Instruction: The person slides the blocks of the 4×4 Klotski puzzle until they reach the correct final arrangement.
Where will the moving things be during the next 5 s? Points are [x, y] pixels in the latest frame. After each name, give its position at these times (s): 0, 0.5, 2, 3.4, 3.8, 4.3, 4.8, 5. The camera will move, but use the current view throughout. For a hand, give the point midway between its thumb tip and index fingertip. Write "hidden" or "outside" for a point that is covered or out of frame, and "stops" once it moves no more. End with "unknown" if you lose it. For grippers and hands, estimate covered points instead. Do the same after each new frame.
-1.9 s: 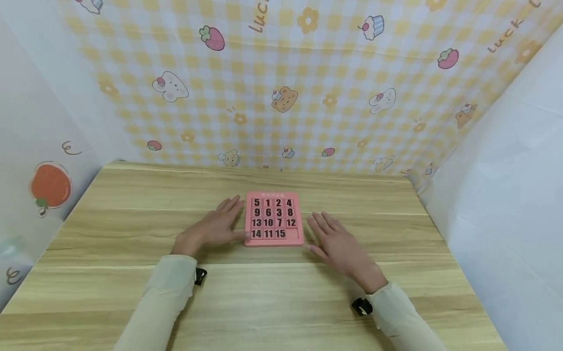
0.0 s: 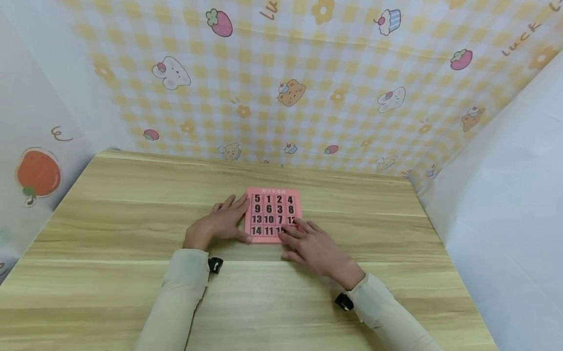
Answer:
right hand: [277, 245] [278, 245] [287, 245] [281, 244] [272, 245] [266, 246] stops

